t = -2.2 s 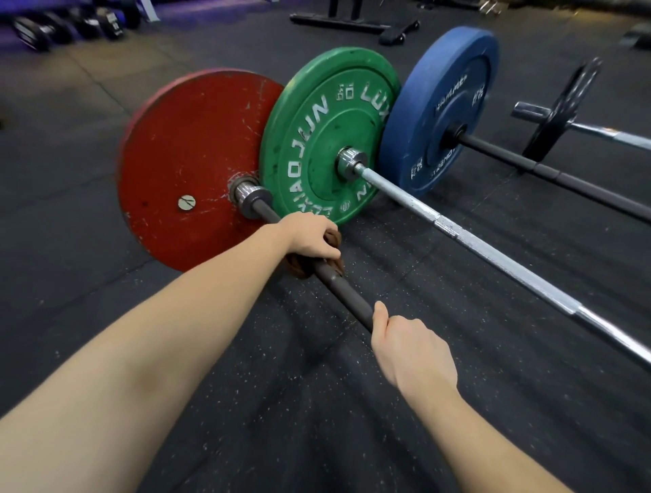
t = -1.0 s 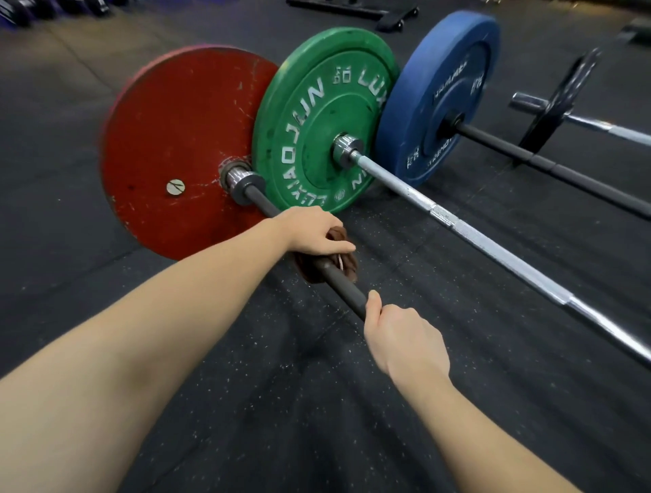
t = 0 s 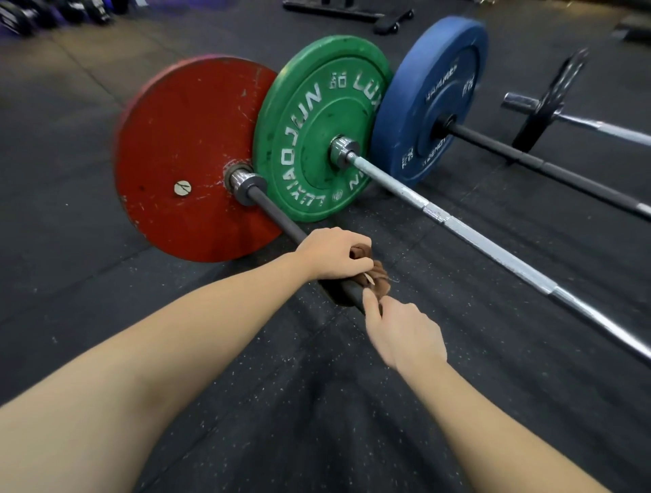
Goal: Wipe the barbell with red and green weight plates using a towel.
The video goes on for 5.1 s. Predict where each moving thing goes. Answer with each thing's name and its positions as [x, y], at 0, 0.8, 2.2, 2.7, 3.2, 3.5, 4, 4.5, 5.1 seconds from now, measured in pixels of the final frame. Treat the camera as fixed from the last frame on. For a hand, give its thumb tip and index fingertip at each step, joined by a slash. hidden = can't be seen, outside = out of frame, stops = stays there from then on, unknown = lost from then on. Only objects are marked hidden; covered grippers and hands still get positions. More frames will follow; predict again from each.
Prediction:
brown towel: [364, 276] [405, 324] [362, 298] [352, 283] [366, 288] [384, 311] [411, 327] [451, 362] [442, 358]
left hand: [369, 261]/[357, 261] [415, 309]/[403, 306] [386, 289]/[368, 285] [376, 270]/[358, 271] [383, 286]/[367, 277] [407, 310]/[390, 301] [434, 326]/[411, 319] [466, 358]/[446, 350] [461, 352]/[439, 345]
right hand: [368, 289]/[377, 318] [454, 401]/[454, 387] [449, 394]/[459, 399] [450, 393]/[460, 398] [448, 392]/[461, 398] [449, 392]/[460, 395] [459, 420]/[485, 414] [540, 487]/outside [546, 492]/outside

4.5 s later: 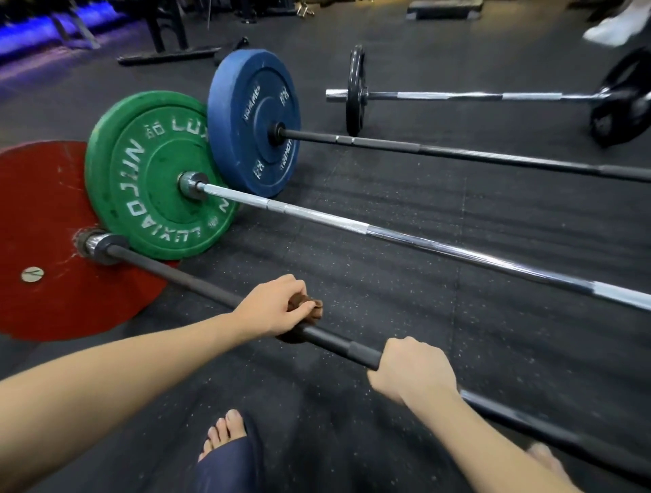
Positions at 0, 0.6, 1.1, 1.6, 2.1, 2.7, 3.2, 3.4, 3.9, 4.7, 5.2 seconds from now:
brown towel: [302, 312] [295, 313] [337, 325] [335, 330] [370, 365] [392, 371] [405, 369] [407, 371] [409, 366] [435, 396] [446, 403]
left hand: [312, 304]/[297, 306] [308, 302]/[288, 304] [346, 320]/[329, 320] [342, 321]/[328, 319] [390, 336]/[376, 341] [410, 340]/[397, 350] [417, 344]/[396, 349] [416, 343]/[404, 354] [417, 341]/[400, 350] [399, 317]/[364, 356] [396, 320]/[361, 360]
right hand: [375, 366]/[390, 364] [379, 367]/[393, 366] [378, 366]/[393, 365] [377, 364]/[392, 362] [408, 398]/[454, 395] [408, 387]/[456, 397] [435, 386]/[447, 386] [429, 385]/[442, 381] [463, 341]/[457, 351] [415, 347]/[413, 367] [419, 347]/[428, 377]

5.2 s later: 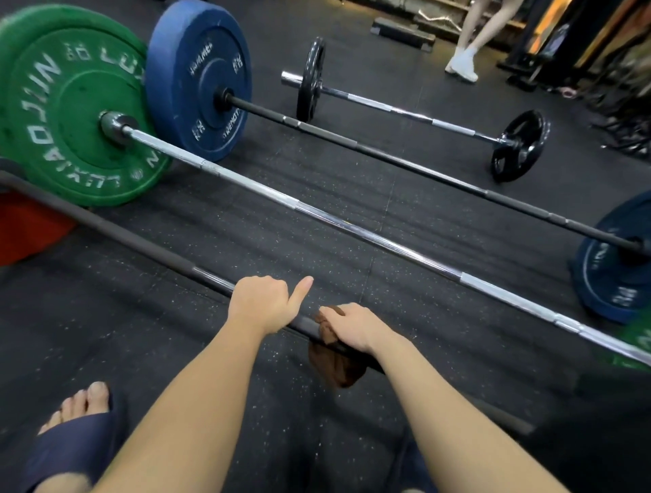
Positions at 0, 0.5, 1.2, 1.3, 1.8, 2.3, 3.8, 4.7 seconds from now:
brown towel: [337, 352] [331, 343] [341, 344] [360, 352] [357, 351] [396, 374] [358, 345] [461, 390]
left hand: [307, 280]/[271, 313] [310, 281]/[272, 312] [307, 281]/[275, 310] [308, 282]/[275, 311] [307, 283]/[285, 309] [382, 301]/[355, 327] [330, 290]/[296, 320] [430, 322]/[404, 345]
right hand: [322, 305]/[326, 331] [330, 308]/[327, 328] [339, 314]/[345, 334] [360, 323]/[365, 342] [352, 324]/[356, 334] [391, 343]/[397, 359] [360, 326]/[362, 336] [465, 374]/[472, 391]

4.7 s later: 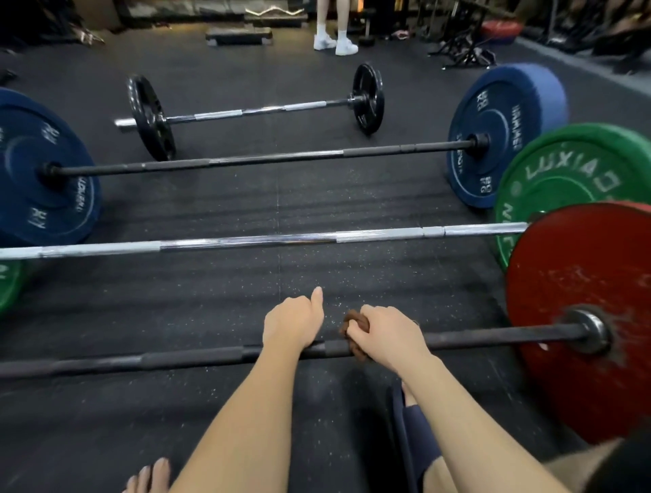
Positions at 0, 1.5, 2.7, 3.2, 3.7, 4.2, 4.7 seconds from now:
brown towel: [356, 333] [417, 326] [427, 323] [413, 323] [476, 313] [504, 309] [457, 315]
left hand: [314, 290]/[305, 320] [366, 313]/[352, 324] [374, 312]/[354, 324] [375, 313]/[354, 321] [381, 307]/[355, 321] [381, 309]/[354, 323] [382, 310]/[355, 334]
right hand: [353, 319]/[366, 329] [414, 316]/[429, 329] [415, 316]/[431, 321] [408, 320]/[417, 320] [470, 305]/[480, 311] [499, 305]/[510, 308] [454, 309]/[463, 311]

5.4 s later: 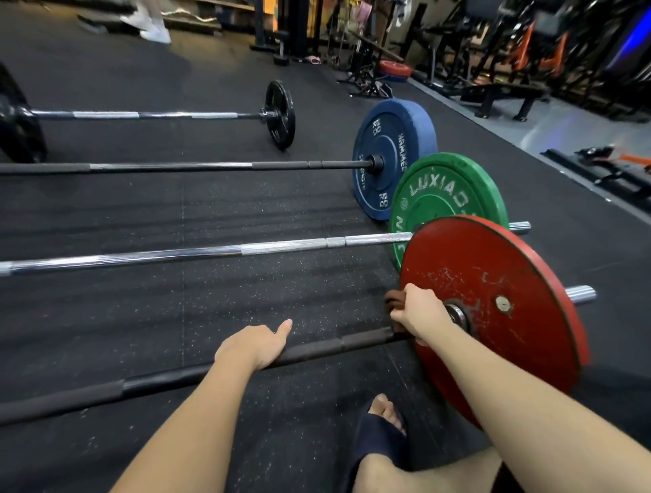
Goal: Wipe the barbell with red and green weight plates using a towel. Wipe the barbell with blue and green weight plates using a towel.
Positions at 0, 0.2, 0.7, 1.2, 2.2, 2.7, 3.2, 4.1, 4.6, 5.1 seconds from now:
brown towel: [398, 308] [403, 290] [384, 292] [360, 253] [424, 192] [395, 206] [390, 216] [385, 232] [374, 231] [383, 229]
left hand: [285, 318]/[264, 341] [283, 320]/[264, 331] [284, 321]/[270, 351] [278, 240]/[272, 236] [281, 232]/[266, 234] [281, 237]/[267, 241] stops
right hand: [394, 314]/[406, 305] [398, 291]/[405, 285] [372, 283]/[383, 281] [352, 238]/[360, 239] [419, 188]/[433, 186] [396, 207]/[405, 200] [390, 218]/[402, 211] [385, 220]/[399, 217] [374, 224]/[385, 219] [385, 221]/[393, 219]

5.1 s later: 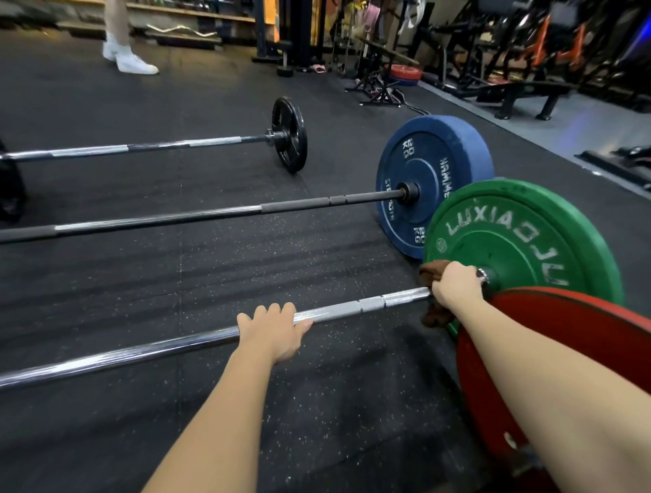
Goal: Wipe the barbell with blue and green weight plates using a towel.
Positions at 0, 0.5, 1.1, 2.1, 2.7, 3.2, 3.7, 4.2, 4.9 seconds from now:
brown towel: [435, 290] [411, 292] [381, 304] [393, 297] [384, 303] [350, 305] [339, 312] [345, 316] [306, 319]
left hand: [306, 316]/[288, 315] [304, 315]/[286, 315] [303, 315]/[285, 316] [305, 317]/[286, 316] [304, 315]/[285, 311] [304, 311]/[289, 307] [229, 323]/[217, 329] stops
right hand: [438, 280]/[448, 276] [412, 286]/[424, 277] [383, 299]/[391, 286] [397, 303]/[401, 289] [392, 311]/[393, 294] [354, 307]/[355, 292] [341, 310]/[342, 290] [352, 322]/[350, 304] [315, 318]/[309, 301]

